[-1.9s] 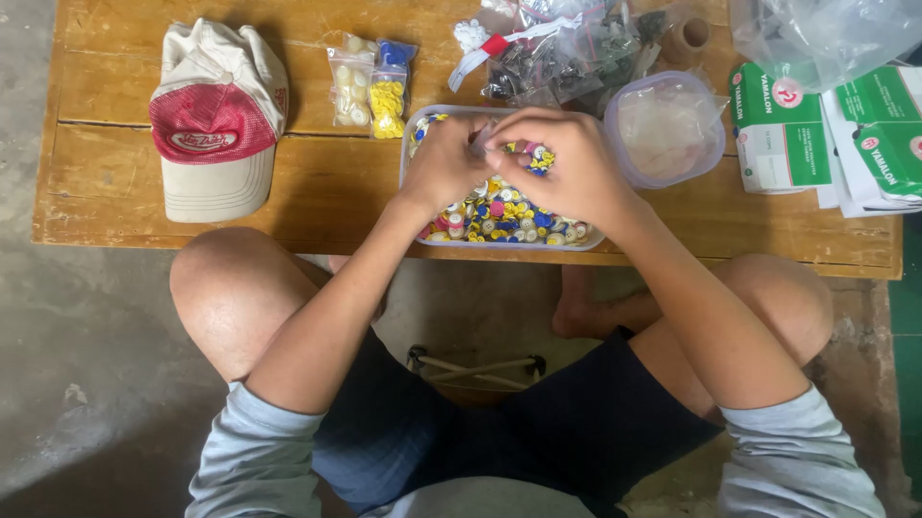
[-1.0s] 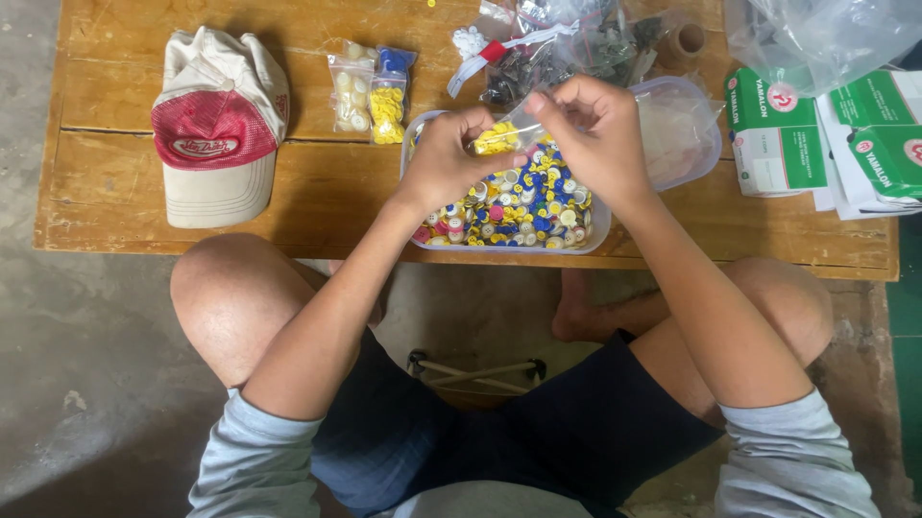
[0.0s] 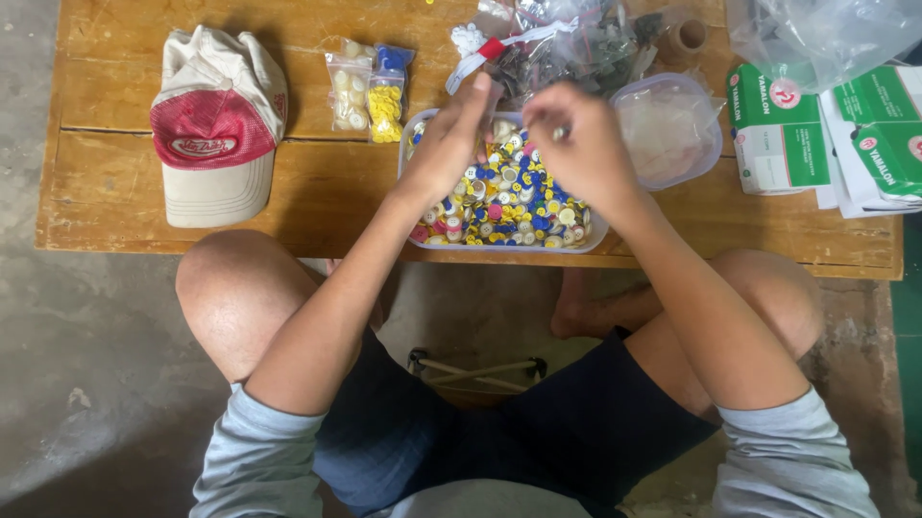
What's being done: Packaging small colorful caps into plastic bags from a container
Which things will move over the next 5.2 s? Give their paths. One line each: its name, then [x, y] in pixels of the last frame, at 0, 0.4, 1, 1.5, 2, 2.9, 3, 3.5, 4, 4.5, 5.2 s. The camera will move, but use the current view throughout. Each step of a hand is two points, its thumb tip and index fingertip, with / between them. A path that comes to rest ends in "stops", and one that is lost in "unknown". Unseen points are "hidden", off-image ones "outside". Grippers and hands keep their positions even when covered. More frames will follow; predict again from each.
small clear zip bag of yellow caps: [486, 112] [487, 114] [468, 113] [453, 122] [454, 122] [473, 139] [472, 138] [472, 145] [429, 110] [456, 148] [478, 167]
left hand: [479, 82]/[510, 104] [500, 105]/[500, 121] [487, 97]/[484, 103] [439, 84]/[459, 121] [453, 97]/[458, 111] [498, 153]/[483, 123] [499, 153]/[486, 123] [499, 165]/[496, 129] [444, 90]/[450, 103] [469, 157]/[470, 144] [481, 188]/[486, 160]
right hand: [532, 125]/[522, 119] [499, 191]/[499, 190] [482, 193]/[470, 166] [495, 181]/[488, 168] [488, 180]/[487, 187] [507, 121]/[496, 124] [503, 123]/[492, 121] [502, 141]/[477, 125] [513, 161]/[518, 164] [498, 184]/[493, 176] [506, 165]/[500, 166]

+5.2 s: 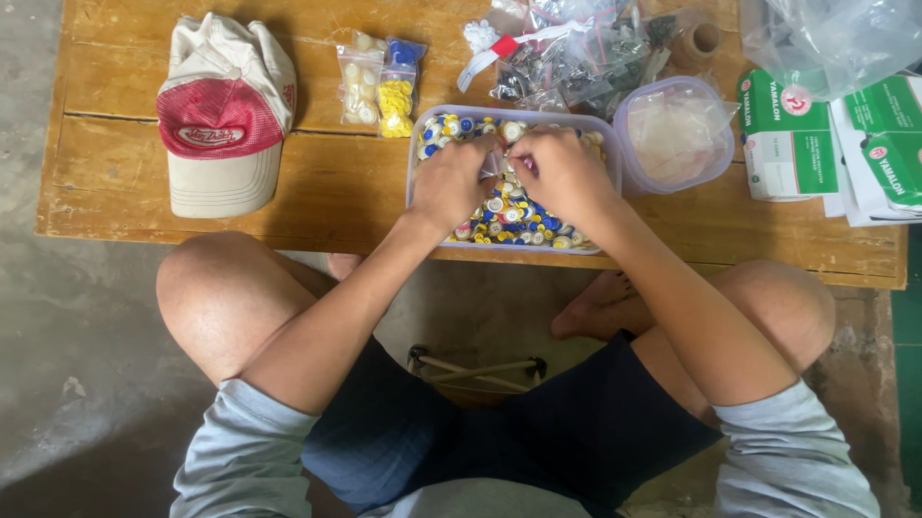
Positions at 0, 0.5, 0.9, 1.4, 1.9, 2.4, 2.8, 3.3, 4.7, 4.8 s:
small clear zip bag of yellow caps: [490, 163] [497, 167] [486, 155] [487, 161] [478, 150] [456, 128] [449, 118] [451, 121] [459, 128] [458, 127]
left hand: [492, 184]/[497, 156] [491, 183]/[503, 163] [480, 171]/[493, 150] [480, 180]/[489, 157] [482, 157]/[492, 149] [491, 142]/[493, 121] [493, 127]/[487, 112] [498, 130]/[492, 122] [489, 114]/[490, 133] [497, 114]/[485, 123]
right hand: [518, 162]/[512, 162] [525, 171]/[519, 167] [516, 175]/[505, 176] [504, 185]/[502, 185] [504, 168]/[495, 164] [508, 146]/[502, 140] [512, 130]/[511, 125] [502, 137]/[507, 130] [519, 160]/[522, 171] [524, 166]/[517, 173]

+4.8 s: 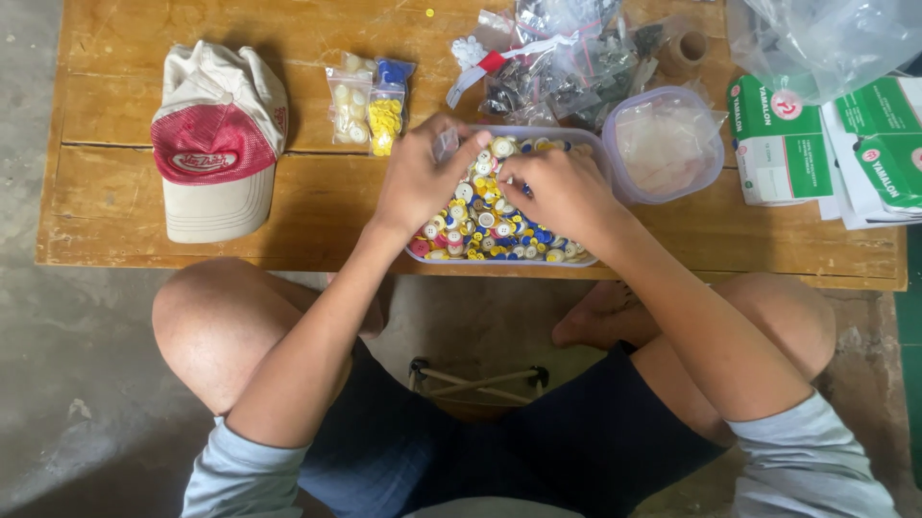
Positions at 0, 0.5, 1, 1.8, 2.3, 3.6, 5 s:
small clear zip bag of yellow caps: [445, 145] [474, 138] [490, 113] [488, 110] [488, 142] [502, 124] [460, 102]
left hand: [483, 133]/[473, 140] [513, 108]/[498, 133] [520, 92]/[509, 125] [524, 103]/[506, 109] [523, 132]/[517, 125] [521, 121]/[522, 117] [482, 76]/[492, 104]
right hand: [513, 181]/[506, 188] [506, 204]/[498, 181] [515, 185]/[511, 182] [517, 169]/[517, 176] [507, 188]/[506, 186] [549, 172]/[550, 160] [522, 155]/[524, 152]

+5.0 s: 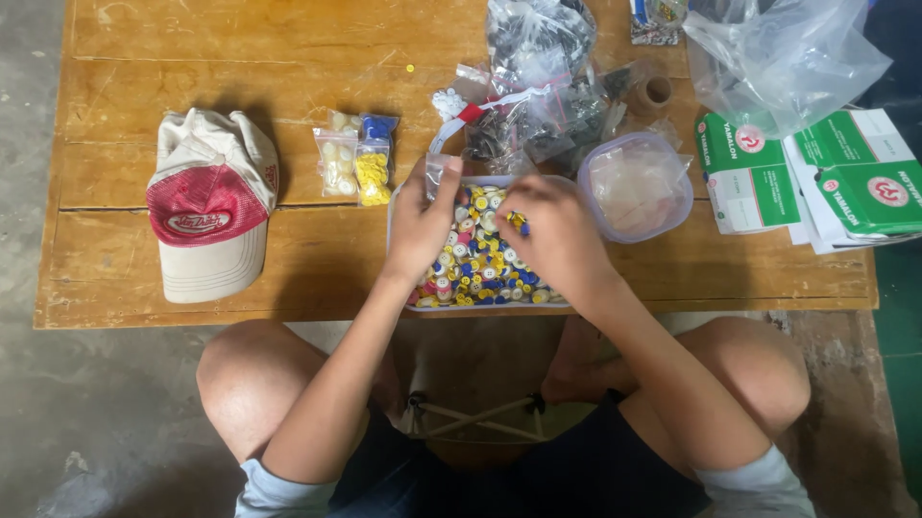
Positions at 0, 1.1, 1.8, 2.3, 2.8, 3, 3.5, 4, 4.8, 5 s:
small clear zip bag of yellow caps: [436, 177] [454, 170] [471, 192] [476, 196] [470, 190] [469, 190] [462, 187] [474, 181] [475, 174] [468, 177]
left hand: [455, 156]/[466, 175] [475, 151]/[477, 177] [486, 199]/[481, 196] [491, 200]/[482, 188] [483, 191]/[478, 180] [482, 192]/[475, 182] [481, 167]/[478, 192] [491, 183]/[478, 169] [491, 182]/[488, 166] [475, 165]/[480, 167]
right hand: [498, 219]/[499, 217] [601, 169]/[608, 209] [510, 222]/[498, 212] [493, 247]/[490, 239] [490, 239]/[483, 239] [489, 244]/[481, 244] [487, 246]/[482, 250] [502, 217]/[495, 219] [527, 189]/[523, 176] [522, 222]/[518, 207]

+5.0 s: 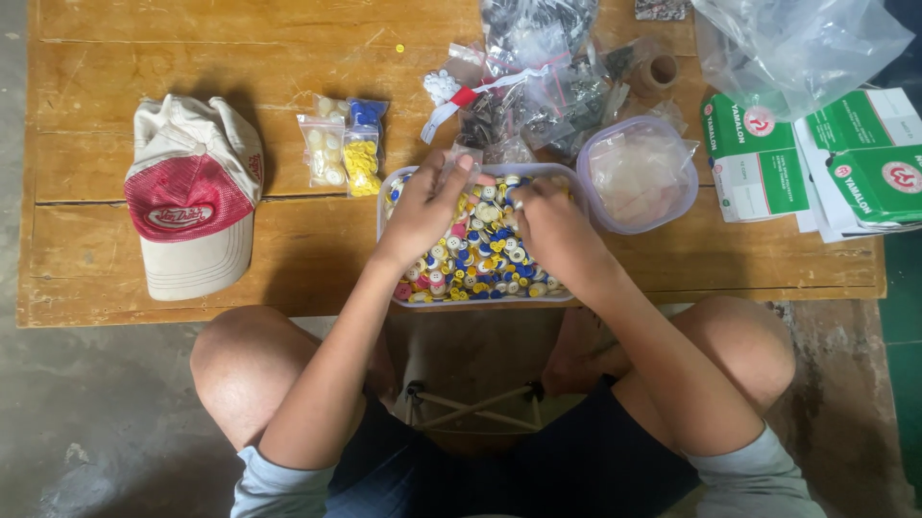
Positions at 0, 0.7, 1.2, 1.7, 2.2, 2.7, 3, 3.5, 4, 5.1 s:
small clear zip bag of yellow caps: [461, 168] [456, 170] [464, 184] [473, 191] [470, 189] [464, 182] [455, 175] [449, 166] [448, 165] [478, 181]
left hand: [468, 156]/[474, 158] [470, 170]/[468, 163] [472, 195]/[467, 180] [475, 209]/[475, 181] [470, 204]/[474, 181] [472, 196]/[473, 179] [476, 185]/[482, 175] [478, 178]/[478, 163] [479, 170]/[477, 146] [488, 196]/[494, 170]
right hand: [520, 214]/[515, 198] [498, 213]/[495, 201] [507, 201]/[505, 197] [507, 244]/[500, 239] [505, 239]/[499, 236] [501, 218]/[499, 214] [501, 196]/[495, 186] [500, 189]/[497, 183] [501, 177]/[496, 173] [496, 179]/[492, 167]

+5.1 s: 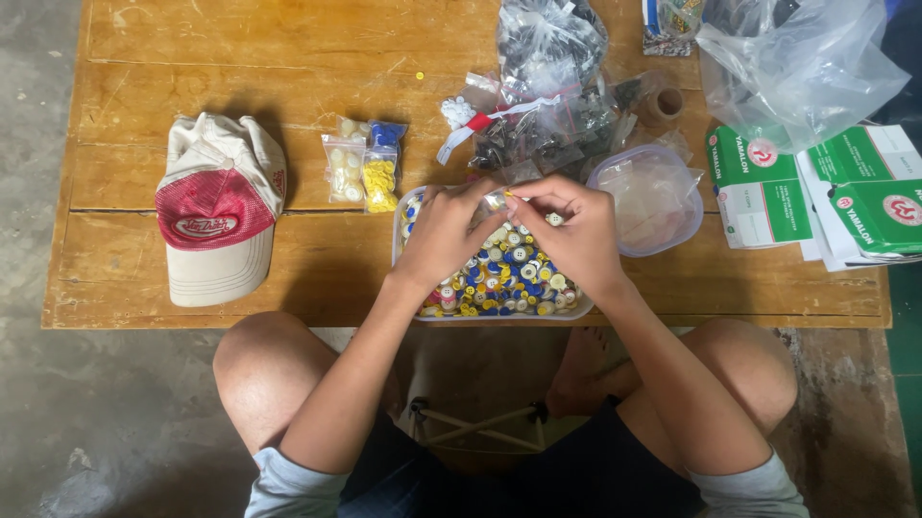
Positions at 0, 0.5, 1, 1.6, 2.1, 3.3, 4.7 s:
small clear zip bag of yellow caps: [491, 203] [493, 204] [462, 187] [447, 182] [463, 188] [493, 193] [426, 174]
left hand: [501, 217]/[507, 193] [505, 216]/[510, 188] [487, 164]/[476, 180] [467, 162]/[474, 175] [481, 185]/[490, 176] [512, 207]/[505, 168] [387, 133]/[441, 146]
right hand: [509, 202]/[506, 190] [524, 196]/[505, 187] [547, 212]/[535, 202] [539, 221]/[544, 216] [513, 264]/[508, 271] [528, 202]/[522, 192] [455, 278]/[437, 264]

